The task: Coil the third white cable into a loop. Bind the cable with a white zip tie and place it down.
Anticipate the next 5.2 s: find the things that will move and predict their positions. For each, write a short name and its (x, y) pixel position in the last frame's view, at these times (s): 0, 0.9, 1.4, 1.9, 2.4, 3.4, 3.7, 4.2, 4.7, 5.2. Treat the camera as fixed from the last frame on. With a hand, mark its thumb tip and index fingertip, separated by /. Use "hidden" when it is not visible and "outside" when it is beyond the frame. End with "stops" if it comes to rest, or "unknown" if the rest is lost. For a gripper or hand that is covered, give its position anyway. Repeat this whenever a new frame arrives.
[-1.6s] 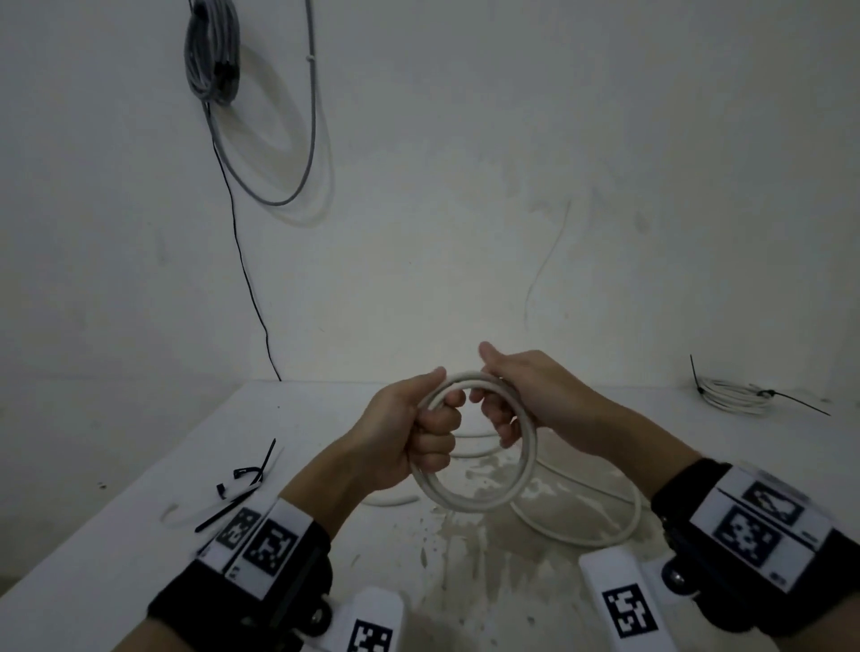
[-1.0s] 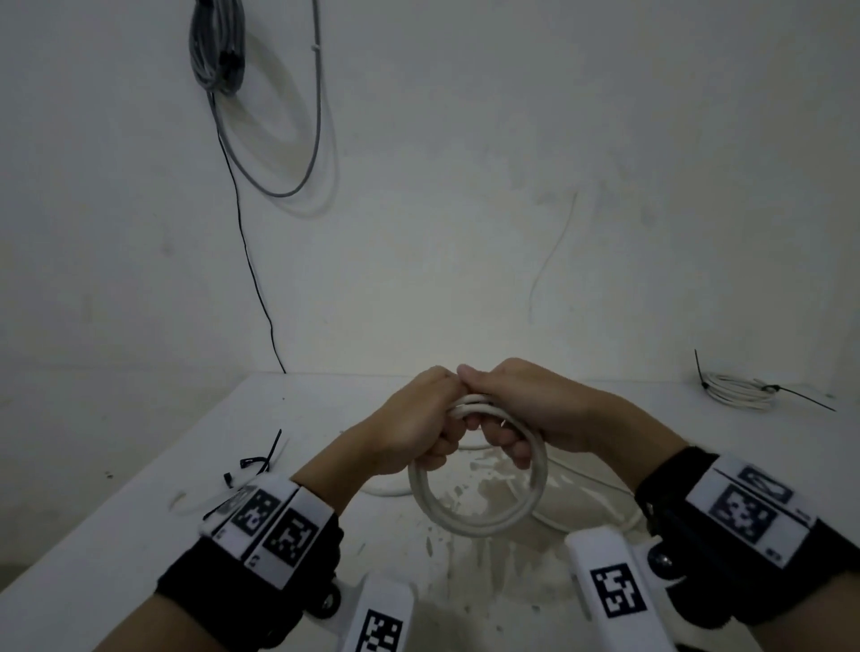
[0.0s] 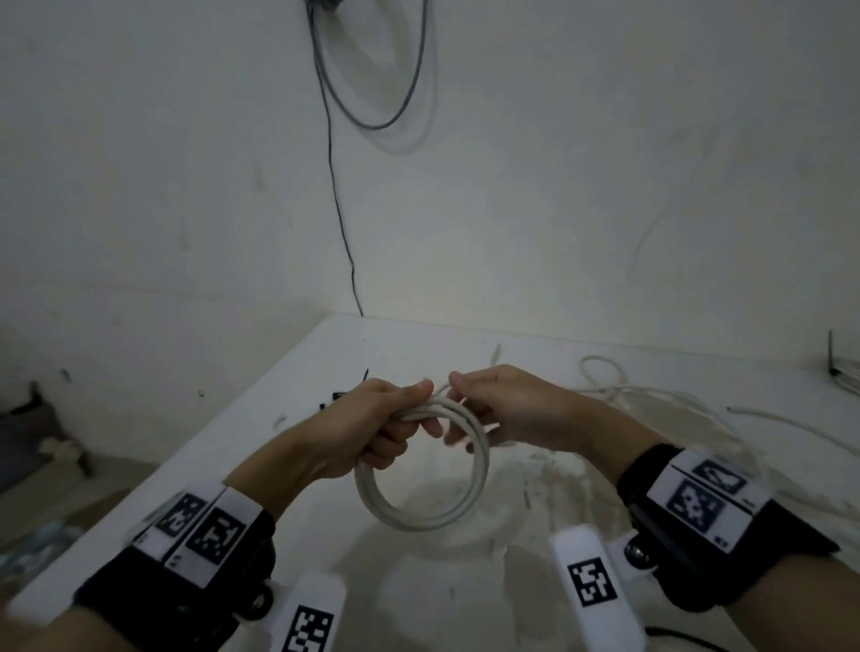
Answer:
white cable: (423, 465) (284, 503) (348, 415) (453, 426) (495, 431) (534, 406) (535, 394) (546, 393) (547, 396) (556, 422)
white zip tie: (311, 419) (299, 406) (387, 398) (493, 375) (535, 369) (567, 353) (568, 357) (563, 368) (567, 355) (595, 375)
left hand: (434, 377)/(438, 429) (306, 422)/(308, 472) (321, 354)/(334, 391) (445, 359)/(466, 401) (483, 356)/(497, 406) (531, 338)/(568, 349) (552, 363)/(559, 363) (562, 379)/(554, 379) (557, 362)/(554, 373) (576, 381)/(579, 391)
right hand: (447, 372)/(440, 418) (346, 400)/(344, 404) (435, 368)/(422, 371) (522, 376)/(539, 398) (539, 372)/(537, 384) (554, 347)/(552, 350) (557, 356)/(555, 353) (560, 367)/(558, 366) (555, 345)/(562, 358) (561, 330)/(558, 360)

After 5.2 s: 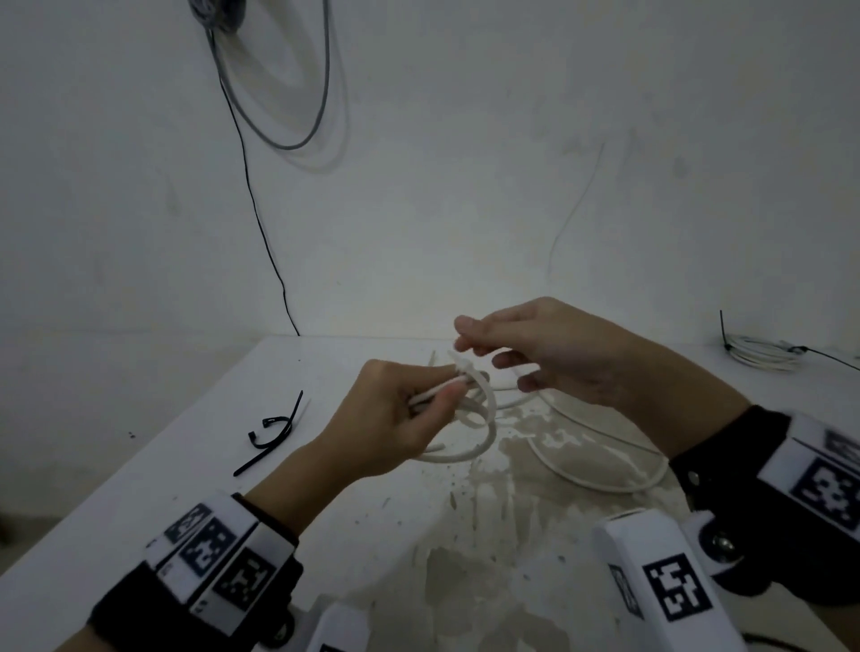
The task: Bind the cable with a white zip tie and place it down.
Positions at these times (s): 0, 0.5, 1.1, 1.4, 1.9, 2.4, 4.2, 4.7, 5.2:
white cable: (454, 418) (481, 430) (480, 429) (478, 428) (457, 445) (479, 443) (545, 334) hidden hidden
white zip tie: (468, 371) (484, 356) (476, 362) (484, 352) (474, 365) (502, 364) (548, 273) hidden hidden
left hand: (465, 377)/(477, 386) (475, 365)/(502, 395) (467, 358)/(453, 413) (466, 348)/(453, 395) (455, 365)/(481, 380) (484, 353)/(508, 381) (469, 298)/(507, 329) unknown
right hand: (452, 330)/(456, 359) (476, 308)/(479, 314) (460, 327)/(461, 336) (476, 306)/(479, 313) (473, 310)/(475, 326) (486, 317)/(489, 324) (588, 351)/(570, 346) unknown

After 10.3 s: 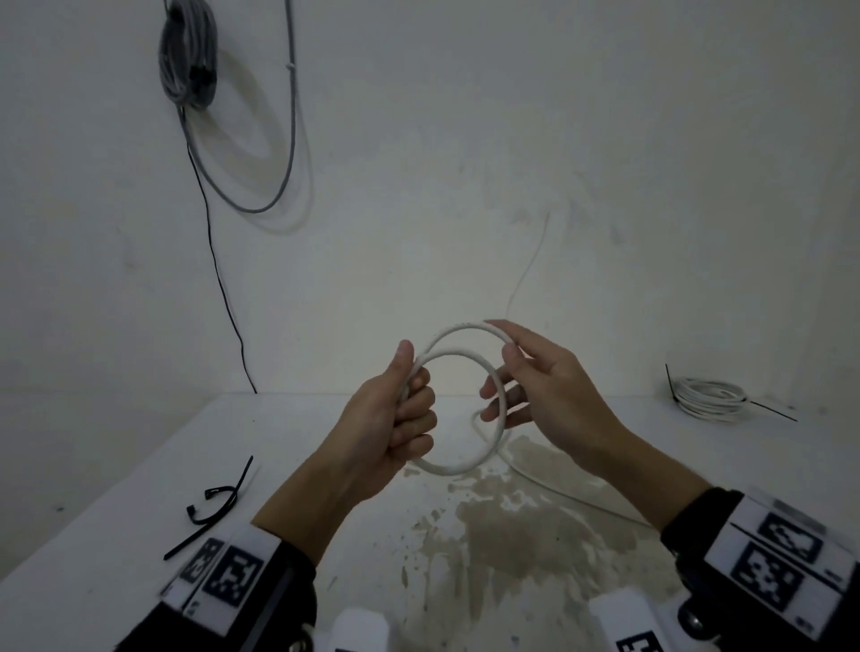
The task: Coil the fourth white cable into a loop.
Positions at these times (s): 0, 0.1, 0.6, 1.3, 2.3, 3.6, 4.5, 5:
white cable: (460, 399) (457, 407) (442, 422) (446, 415) (430, 374) (385, 377) (444, 398) (417, 380)
left hand: (408, 338)/(411, 390) (421, 342)/(413, 396) (408, 345)/(389, 401) (409, 344)/(419, 386) (384, 319)/(385, 336) (448, 393)/(435, 393) (428, 377)/(398, 431) (357, 316)/(369, 352)
right hand: (505, 340)/(476, 330) (495, 353)/(465, 347) (490, 391)/(466, 319) (470, 364)/(446, 376) (472, 352)/(451, 374) (463, 419)/(471, 422) (564, 388)/(534, 376) (480, 394)/(465, 380)

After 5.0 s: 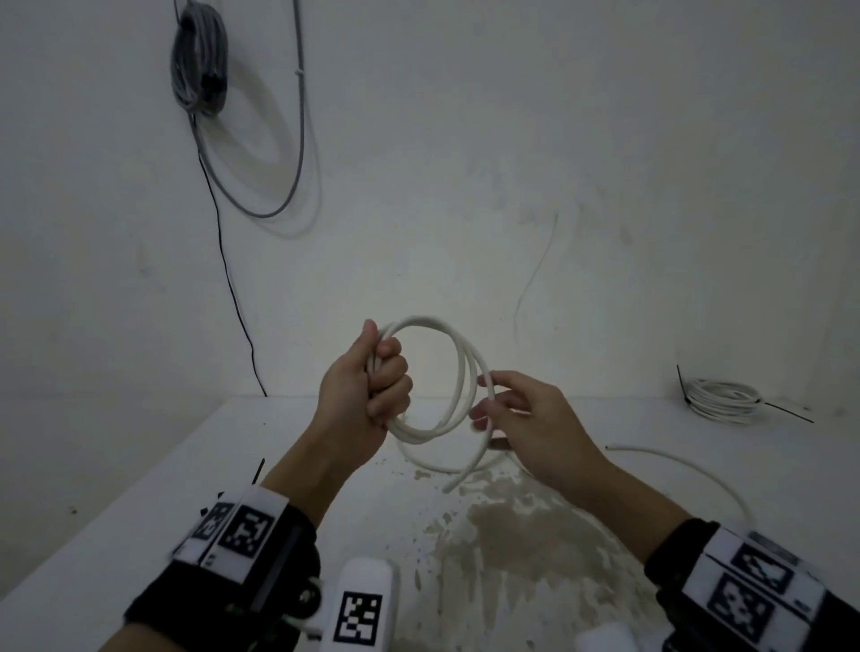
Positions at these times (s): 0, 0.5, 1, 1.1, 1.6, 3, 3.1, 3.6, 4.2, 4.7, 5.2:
white cable: (430, 383) (422, 385) (452, 370) (457, 375) (470, 416) (453, 378) (454, 377) (455, 384) (455, 417) (465, 454) (468, 480)
left hand: (369, 319)/(382, 355) (350, 337)/(374, 368) (396, 321)/(420, 360) (443, 327)/(437, 368) (413, 319)/(434, 370) (405, 341)/(401, 364) (407, 344)/(403, 359) (409, 334)/(429, 344) (419, 344)/(418, 378) (443, 356)/(454, 409) (452, 390)/(447, 420)
right hand: (493, 396)/(477, 383) (468, 400)/(452, 389) (468, 423)/(443, 405) (468, 435)/(443, 414) (511, 356)/(476, 382) (434, 445)/(454, 422) (442, 429)/(453, 422) (459, 406)/(469, 420) (451, 406)/(475, 398) (482, 365)/(485, 422) (457, 399)/(452, 380)

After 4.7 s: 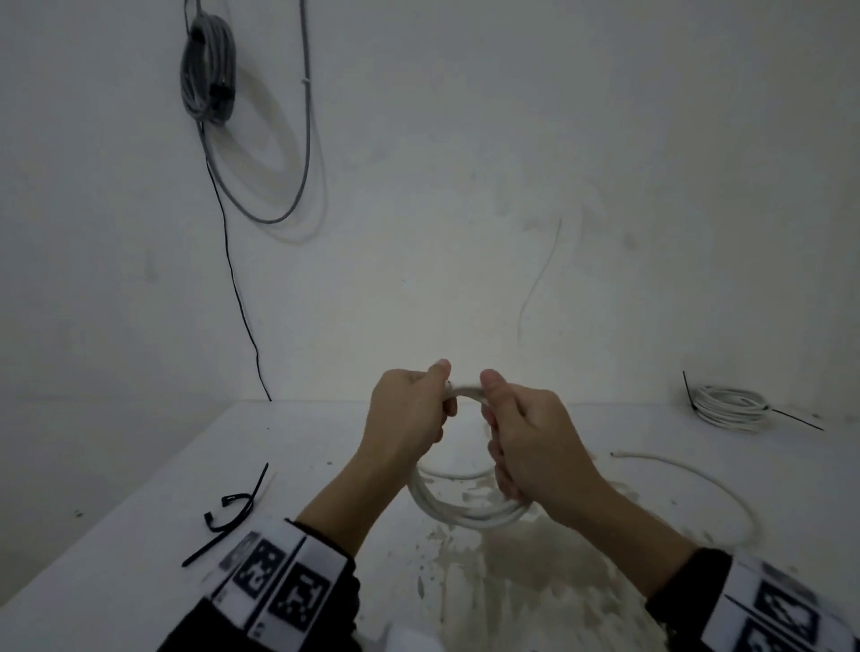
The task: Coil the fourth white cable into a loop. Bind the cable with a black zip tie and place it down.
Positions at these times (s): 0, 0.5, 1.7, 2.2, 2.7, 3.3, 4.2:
white cable: (468, 460) (471, 486) (480, 487) (454, 476) (440, 476) (340, 503) (153, 595)
left hand: (446, 361)/(456, 414) (455, 395)/(450, 426) (468, 394)/(465, 433) (428, 417)/(431, 432) (411, 395)/(401, 446) (308, 433)/(306, 471) (167, 516)/(138, 540)
right hand: (485, 370)/(487, 428) (460, 404)/(455, 385) (458, 374)/(484, 442) (446, 372)/(461, 428) (428, 380)/(431, 419) (337, 402)/(361, 457) (254, 512)/(246, 523)

